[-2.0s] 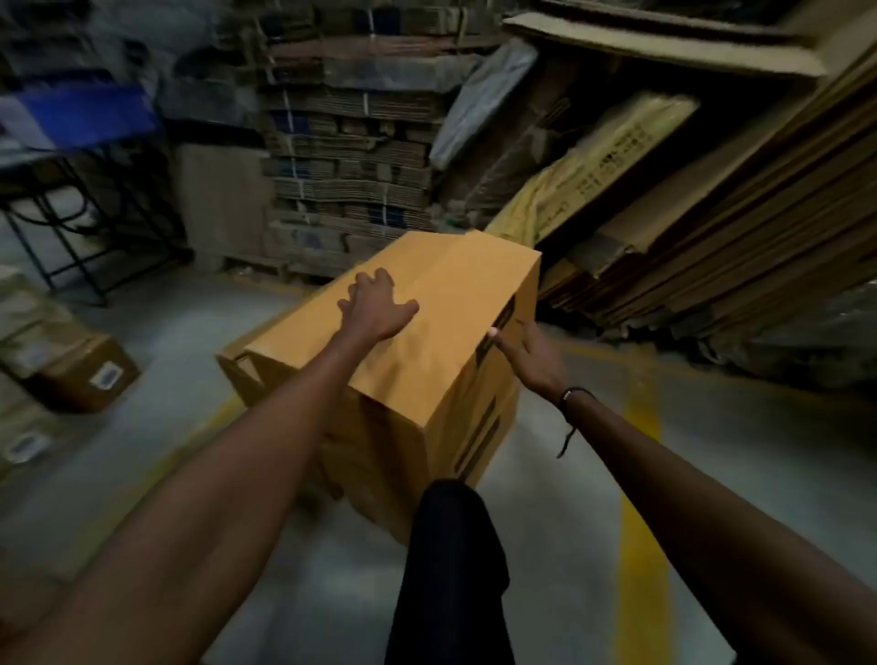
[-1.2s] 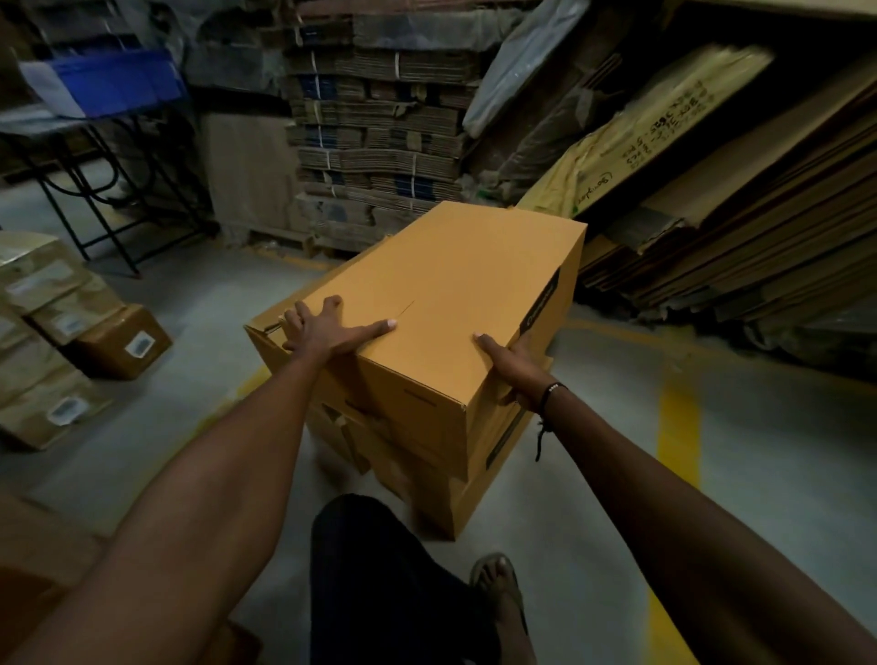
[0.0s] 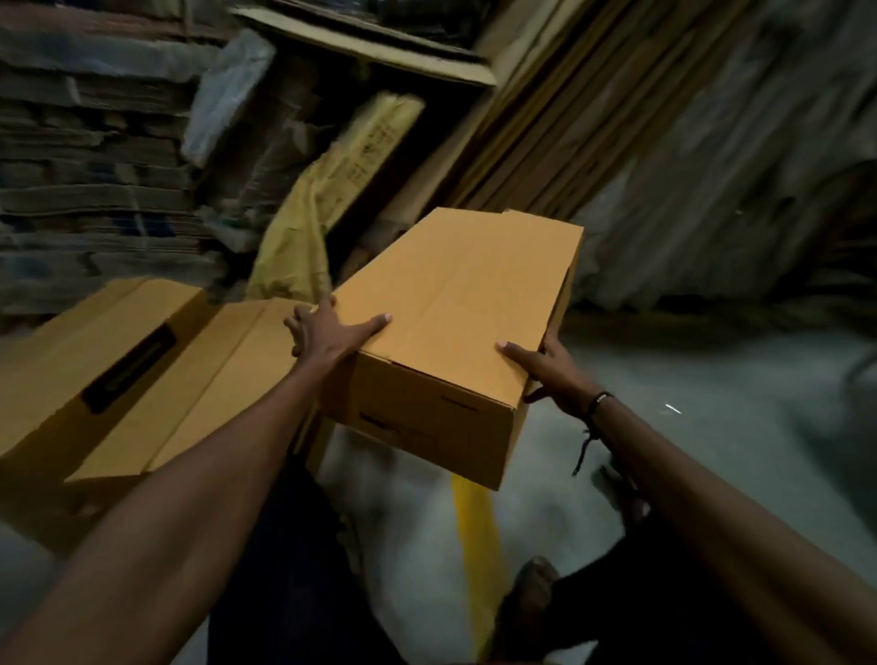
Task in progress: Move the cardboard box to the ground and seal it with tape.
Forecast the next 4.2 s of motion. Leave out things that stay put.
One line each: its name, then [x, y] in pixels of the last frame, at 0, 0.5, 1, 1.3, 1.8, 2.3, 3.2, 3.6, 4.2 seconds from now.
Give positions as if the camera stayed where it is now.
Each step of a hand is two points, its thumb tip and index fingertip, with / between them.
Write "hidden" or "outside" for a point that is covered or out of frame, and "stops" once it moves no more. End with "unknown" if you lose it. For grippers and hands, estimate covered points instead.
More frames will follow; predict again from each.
brown cardboard box: [452, 322] [525, 398] [509, 439] [506, 437] [498, 434] [500, 441] [481, 441] [481, 438] [492, 437]
left hand: [388, 315]/[335, 303] [476, 394]/[438, 370] [457, 449]/[431, 424] [469, 456]/[442, 447] [464, 468]/[427, 439] [427, 450]/[416, 413] [525, 438]/[516, 413] [587, 455]/[581, 430] [585, 457]/[579, 432]
right hand: [499, 348]/[530, 325] [557, 424]/[581, 417] [517, 484]/[553, 473] [540, 461]/[580, 462] [525, 462]/[547, 473] [576, 443]/[609, 439] [627, 456]/[625, 479] [651, 481]/[647, 504] [651, 480]/[647, 508]

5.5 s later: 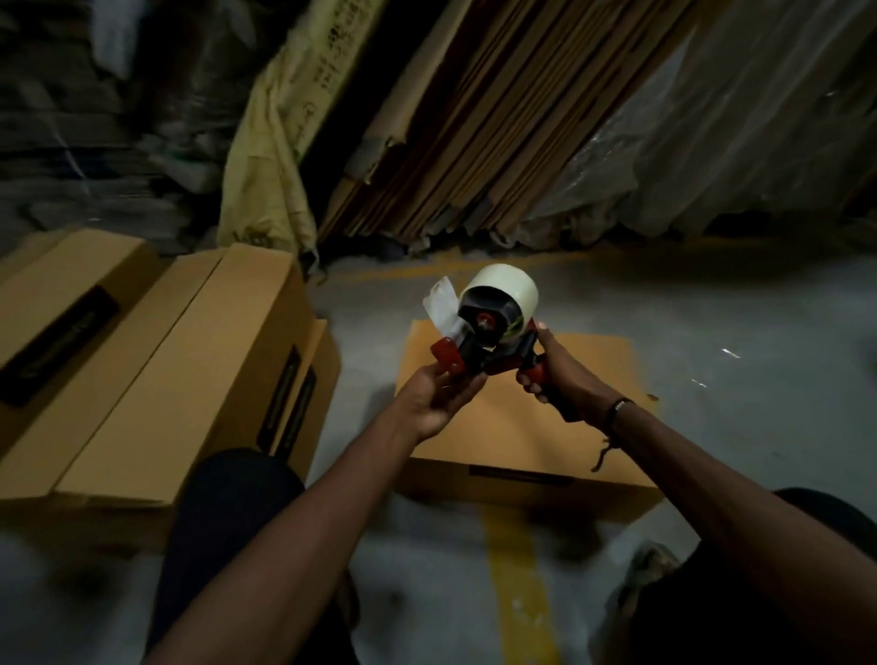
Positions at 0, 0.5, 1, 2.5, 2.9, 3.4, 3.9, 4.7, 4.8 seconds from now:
brown cardboard box: [528, 425] [528, 425] [528, 425] [528, 425] [530, 410] [531, 409] [525, 406] [518, 403] [516, 400]
red tape dispenser: [491, 329] [468, 331] [468, 344] [468, 364] [461, 362] [466, 360] [547, 368] [561, 375] [588, 378]
left hand: [461, 366]/[477, 362] [438, 369]/[454, 376] [373, 369]/[367, 381] [394, 394]/[386, 397] [404, 362]/[405, 378] [417, 366]/[404, 386] [417, 366]/[390, 367] [560, 423]/[528, 388] [558, 422]/[526, 387]
right hand: [539, 319]/[505, 355] [512, 322]/[497, 376] [514, 330]/[505, 380] [507, 359]/[517, 372] [503, 354]/[509, 369] [504, 356]/[511, 376] [582, 356]/[592, 378] [596, 372]/[605, 380] [625, 382]/[630, 375]

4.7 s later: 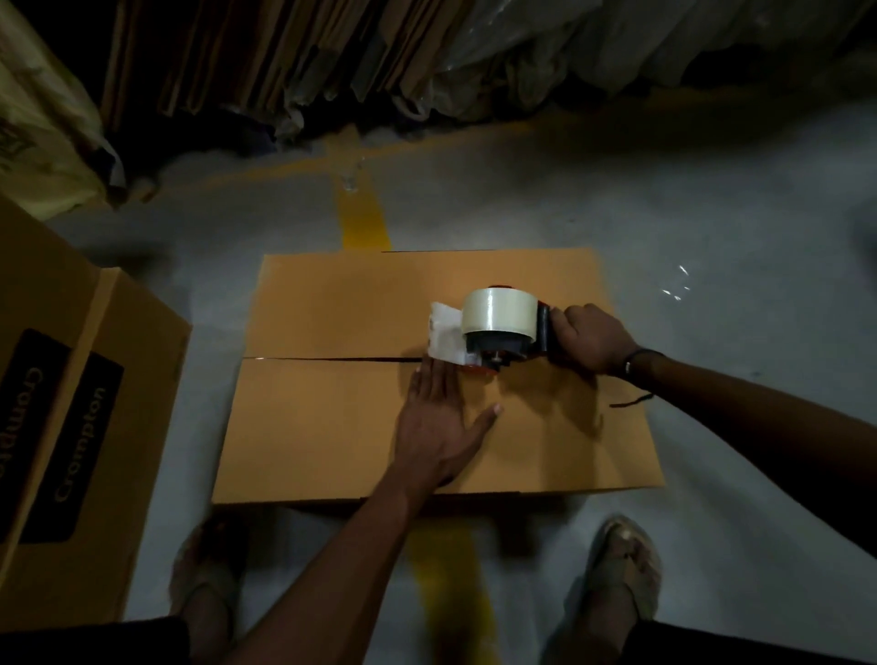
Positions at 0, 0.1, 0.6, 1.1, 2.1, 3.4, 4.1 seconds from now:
brown cardboard box: [436, 373] [432, 371] [428, 379] [377, 350] stops
red tape dispenser: [496, 333] [536, 330] [607, 324] [519, 317] [586, 316] [593, 322] [586, 323]
left hand: [497, 404]/[448, 350] [495, 403]/[445, 349] [594, 515]/[543, 391] [467, 472]/[462, 376] [514, 381]/[470, 324] [615, 300]/[534, 315] [628, 307]/[532, 316]
right hand: [549, 315]/[561, 321] [590, 324]/[596, 309] [654, 371]/[655, 334] [571, 333]/[576, 323] [640, 349]/[650, 335] [646, 309]/[654, 328] [642, 316]/[648, 332]

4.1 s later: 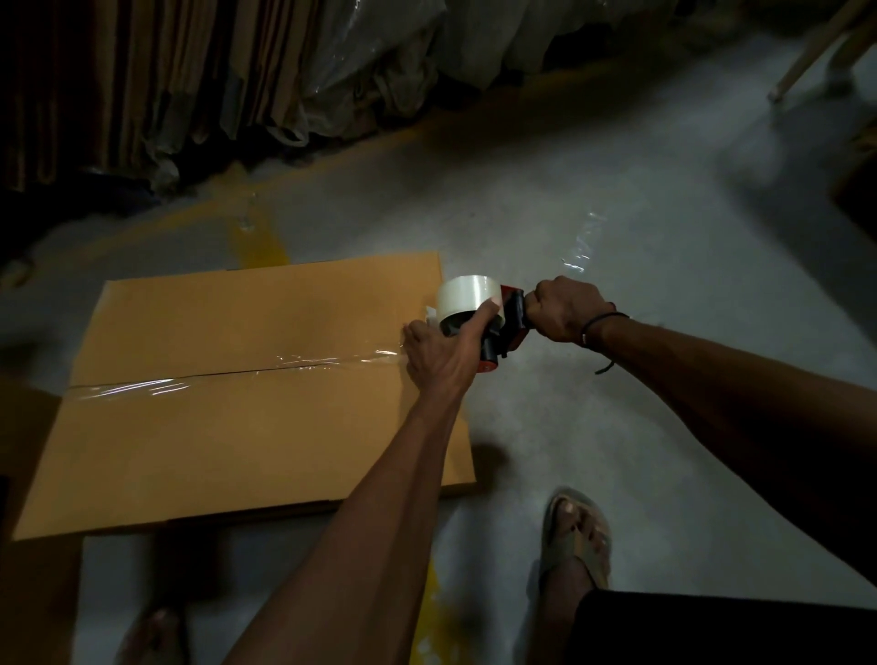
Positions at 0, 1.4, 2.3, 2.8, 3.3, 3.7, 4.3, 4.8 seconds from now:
red tape dispenser: [477, 318] [523, 360] [505, 396] stops
left hand: [495, 299]/[427, 323] [465, 388]/[423, 335] [462, 400]/[431, 336] unknown
right hand: [525, 301]/[538, 313] [528, 408]/[544, 407] [436, 334]/[435, 345] [371, 359]/[379, 331] [347, 379]/[384, 335] [297, 398]/[301, 356] [223, 424]/[214, 373] [176, 427]/[172, 383]

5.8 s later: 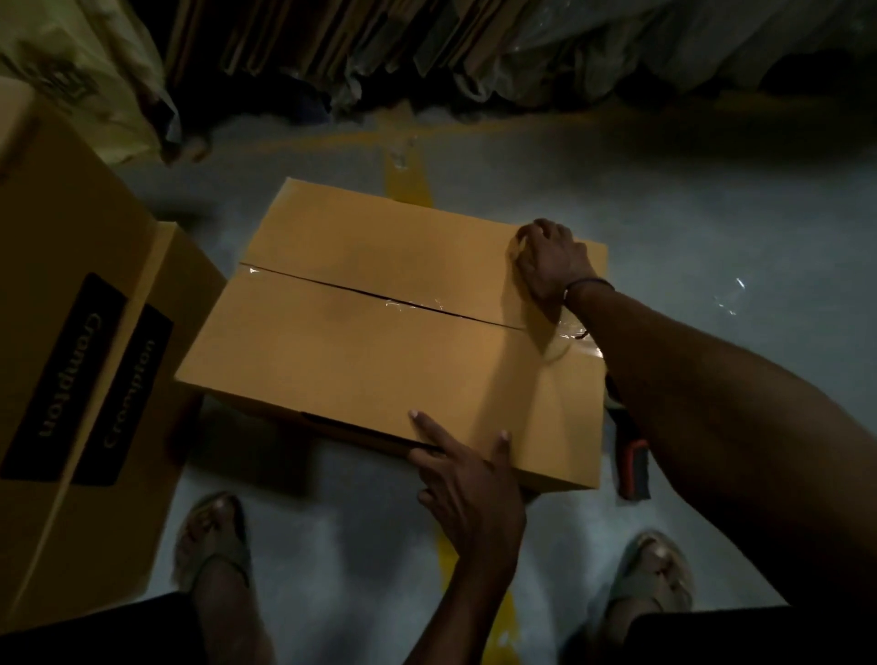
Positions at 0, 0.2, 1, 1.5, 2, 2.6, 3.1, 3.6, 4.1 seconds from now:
brown cardboard box: [408, 333] [407, 332] [480, 322] [481, 322] [482, 316] [477, 322] [477, 348] stops
red tape dispenser: [629, 446] [629, 446] [629, 446] [652, 406] [648, 405] [681, 368] [642, 312] [499, 357] [490, 410]
left hand: [501, 428]/[408, 414] [488, 433]/[398, 412] [359, 369]/[364, 326] [559, 480]/[495, 379] [514, 485]/[490, 370] [464, 493]/[476, 439] [471, 412]/[462, 417] [361, 465]/[410, 436] [331, 510]/[352, 506]
right hand: [520, 256]/[524, 236] [525, 264]/[528, 241] [561, 414]/[600, 370] [630, 425]/[640, 442] [612, 424]/[633, 441] [690, 400]/[670, 424] [761, 314]/[648, 392] [646, 357]/[530, 471] [604, 405]/[519, 525]

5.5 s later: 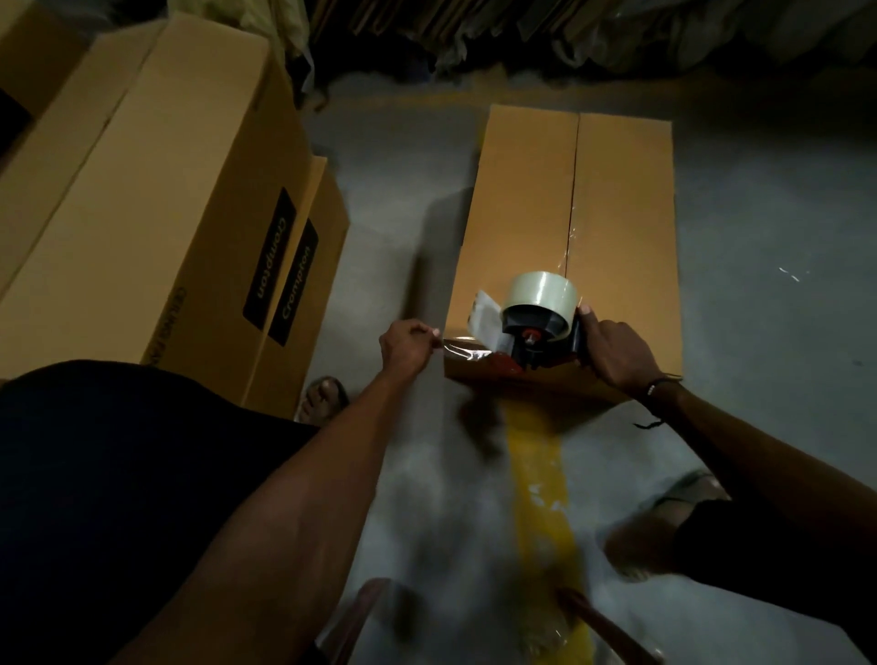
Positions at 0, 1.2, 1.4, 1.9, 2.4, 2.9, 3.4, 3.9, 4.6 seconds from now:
brown cardboard box: [569, 247] [572, 248] [573, 250] [584, 248] [590, 251] stops
red tape dispenser: [532, 325] [639, 341] [667, 347] [671, 345] [736, 360] [737, 354] [760, 359] [700, 382] [696, 415]
left hand: [438, 333]/[437, 341] [467, 330]/[447, 332] [466, 333]/[450, 315] [619, 366]/[606, 355] [617, 364]/[610, 360] [780, 326]/[665, 326] [757, 325]/[655, 325] [667, 356]/[664, 339] [593, 337]/[592, 337]
right hand: [582, 306]/[581, 360] [693, 331]/[703, 330] [735, 339]/[714, 344] [729, 330]/[719, 351] [792, 348]/[795, 388] [772, 331]/[784, 376] [813, 372]/[801, 410] [687, 428]/[704, 429] [721, 347]/[723, 340]

